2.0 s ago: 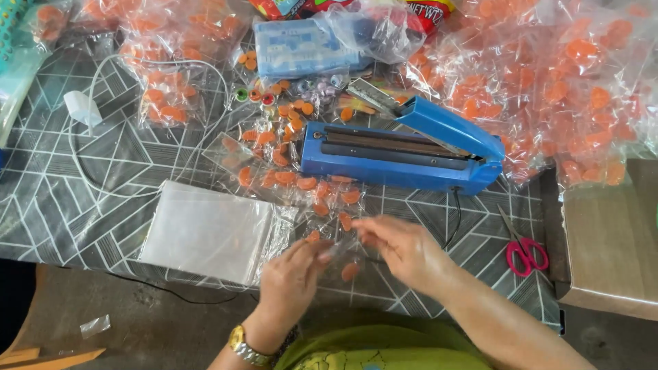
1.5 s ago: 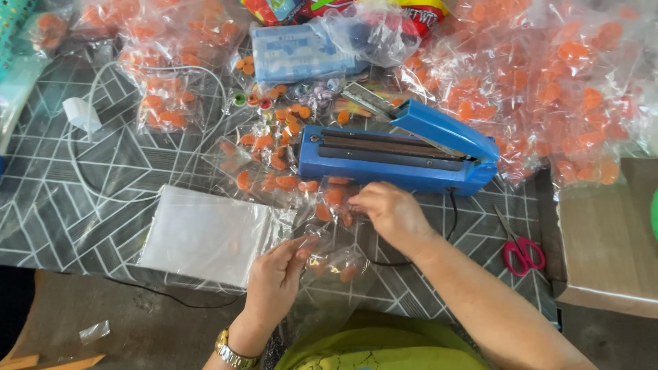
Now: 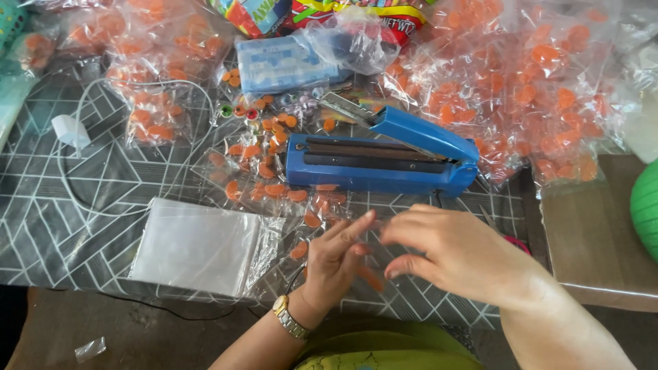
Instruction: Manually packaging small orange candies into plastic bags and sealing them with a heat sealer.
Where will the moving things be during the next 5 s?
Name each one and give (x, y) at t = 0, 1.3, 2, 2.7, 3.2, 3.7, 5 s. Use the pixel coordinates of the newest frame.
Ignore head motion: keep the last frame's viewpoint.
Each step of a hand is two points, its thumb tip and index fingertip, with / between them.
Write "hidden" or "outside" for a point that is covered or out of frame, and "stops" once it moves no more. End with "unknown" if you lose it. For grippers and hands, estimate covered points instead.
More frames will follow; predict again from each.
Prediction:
clear plastic bag: (358, 252) (307, 215) (343, 219) (340, 214) (351, 222) (359, 247) (349, 223)
wrapped orange candy: (372, 280) (335, 254) (461, 211) hidden hidden hidden hidden
wrapped orange candy: hidden hidden (369, 248) (369, 248) (416, 216) (400, 231) hidden
left hand: (361, 241)/(367, 217) (300, 242)/(302, 239) (330, 245)/(333, 233) (330, 244)/(330, 254) (337, 246)/(329, 204) (357, 257)/(359, 230) (337, 248)/(339, 218)
right hand: (387, 275)/(380, 248) (378, 285)/(341, 272) (462, 213)/(466, 202) (398, 232)/(390, 214) (421, 226)/(408, 208) (416, 228)/(409, 233) (409, 224)/(399, 211)

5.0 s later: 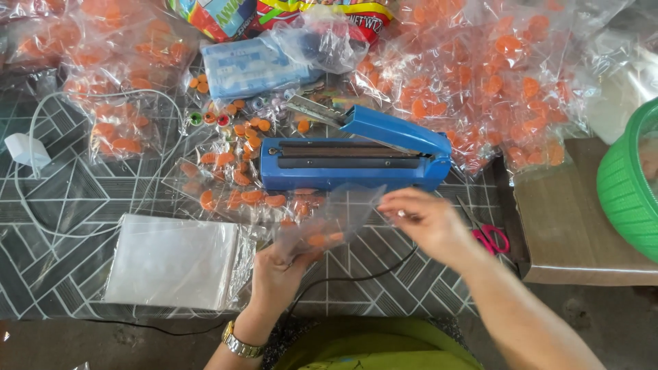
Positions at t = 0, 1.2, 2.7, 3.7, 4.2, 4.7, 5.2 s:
clear plastic bag: (329, 223) (349, 250) (279, 204) (289, 202) (282, 207) (268, 207) (317, 224)
small bunch of wrapped orange candies: hidden (303, 223) (365, 220) (369, 219) (368, 217) (363, 223) (403, 207)
left hand: (319, 249)/(318, 219) (337, 257)/(344, 233) (297, 242)/(284, 242) (301, 240)/(285, 213) (295, 245)/(274, 213) (286, 243)/(258, 212) (290, 263)/(291, 228)
right hand: (390, 219)/(380, 207) (410, 197)/(397, 176) (373, 229)/(355, 217) (394, 242)/(388, 203) (397, 243)/(391, 221) (374, 242)/(348, 217) (407, 225)/(395, 199)

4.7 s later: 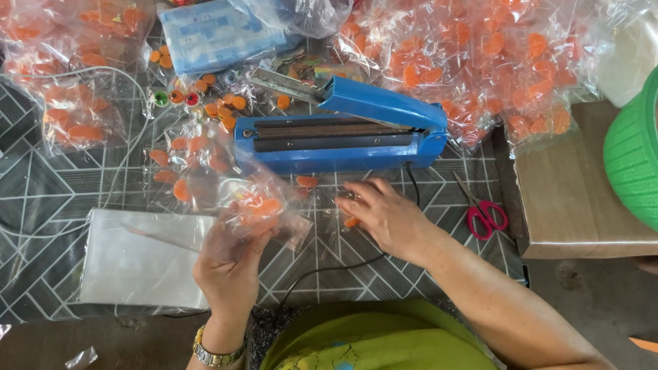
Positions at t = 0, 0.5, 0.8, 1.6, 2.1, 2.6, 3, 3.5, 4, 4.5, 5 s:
clear plastic bag: (247, 197) (305, 210) (339, 229) (347, 244) (232, 202) (306, 205) (357, 243) (313, 202) (303, 209) (354, 232) (356, 234)
small bunch of wrapped orange candies: (355, 206) (397, 193) (420, 183) (355, 246) hidden hidden hidden hidden hidden hidden hidden
wrapped orange candy: (306, 182) (306, 182) (306, 182) (306, 182) (306, 181) (397, 172) (365, 237) hidden hidden hidden hidden
left hand: (270, 235)/(236, 203) (278, 251)/(277, 216) (295, 258)/(313, 219) (337, 257)/(342, 236) (246, 245)/(247, 250) (288, 246)/(284, 261) (321, 254)/(335, 224) (301, 234)/(305, 215) (277, 244)/(284, 219) (313, 250)/(325, 218) (366, 270)/(342, 204)
right hand: (368, 225)/(339, 200) (402, 212)/(387, 184) (450, 187)/(414, 174) (402, 228)/(335, 241) (345, 208)/(306, 194) (418, 162)/(407, 159) (390, 220)/(360, 222) (398, 198)/(390, 184) (370, 190)/(349, 183) (410, 293)/(386, 209) (377, 245)/(371, 207)

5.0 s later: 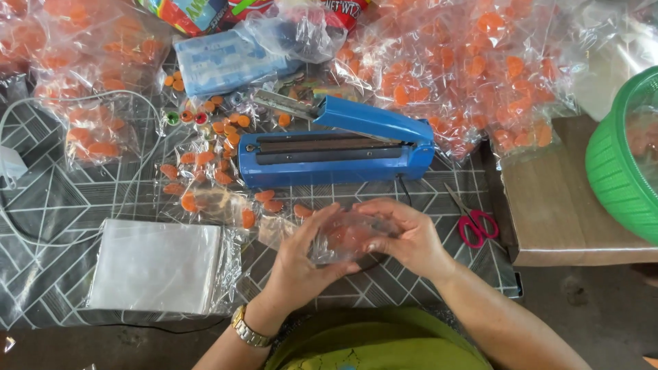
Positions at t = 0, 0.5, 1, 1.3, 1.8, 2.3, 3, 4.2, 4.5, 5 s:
clear plastic bag: (347, 234) (343, 221) (350, 210) (334, 214) (347, 212) (350, 222) (335, 218) (352, 226) (352, 228) (330, 223)
left hand: (357, 269)/(334, 206) (315, 224)/(323, 233) (355, 234)/(330, 191) (342, 241)/(324, 203) (325, 245)/(321, 198) (317, 235)/(337, 215) (308, 221)/(305, 218) (343, 230)/(340, 235) (341, 234)/(340, 239) (311, 212)/(319, 237)
right hand: (367, 245)/(362, 210) (375, 188)/(372, 195) (388, 181)/(376, 187) (338, 260)/(367, 176) (363, 222)/(361, 201) (364, 211)/(361, 206) (377, 198)/(359, 201) (372, 195)/(358, 200) (366, 197)/(354, 203) (351, 213)/(344, 217)

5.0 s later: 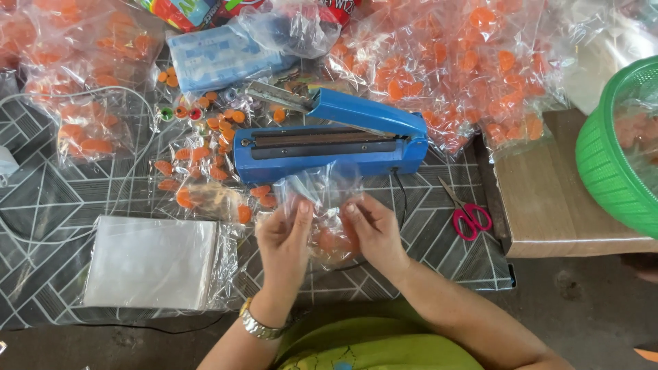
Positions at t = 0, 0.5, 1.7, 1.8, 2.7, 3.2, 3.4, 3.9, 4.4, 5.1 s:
clear plastic bag: (326, 216) (327, 218) (333, 222) (334, 221) (321, 216) (307, 186) (324, 182) (326, 182) stops
left hand: (307, 205)/(314, 229) (288, 213)/(300, 203) (297, 230)/(301, 229) (298, 232)/(300, 230) (279, 221)/(302, 221) (312, 217)/(307, 201) (326, 201)/(320, 184) (325, 196)/(321, 197) (329, 195)/(331, 200) (332, 195)/(332, 204)
right hand: (346, 206)/(339, 210) (363, 197)/(355, 197) (374, 194)/(361, 202) (376, 191)/(362, 201) (367, 187)/(354, 195) (355, 169)/(360, 155) (368, 158)/(366, 161) (304, 66)/(300, 49) (293, 88)/(299, 68) (290, 88)/(299, 71)

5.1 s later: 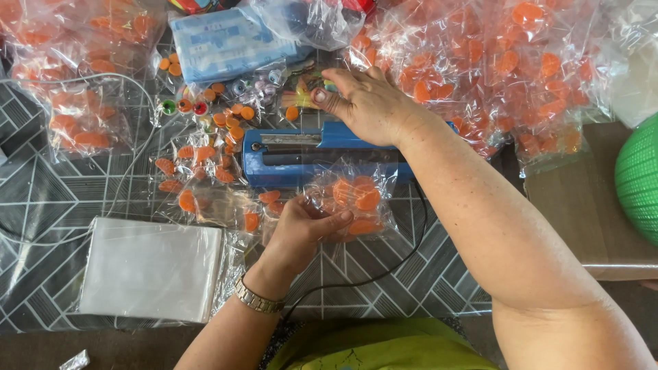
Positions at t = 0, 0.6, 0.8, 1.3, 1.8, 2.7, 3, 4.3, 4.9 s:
left hand: (354, 214)/(353, 222) (355, 216)/(349, 205) (356, 217)/(350, 205) (359, 218)/(352, 205) (361, 217)/(353, 203) (359, 221)/(352, 206) (356, 221)/(350, 206) (359, 216)/(350, 199) (350, 213)/(343, 197)
right hand: (315, 94)/(322, 70) (308, 92)/(324, 83) (312, 93)/(330, 85) (309, 91)/(331, 95) (309, 90)/(330, 113) (310, 92)/(332, 124) (318, 83)/(333, 117) (313, 90)/(330, 120) (397, 180)/(373, 150)

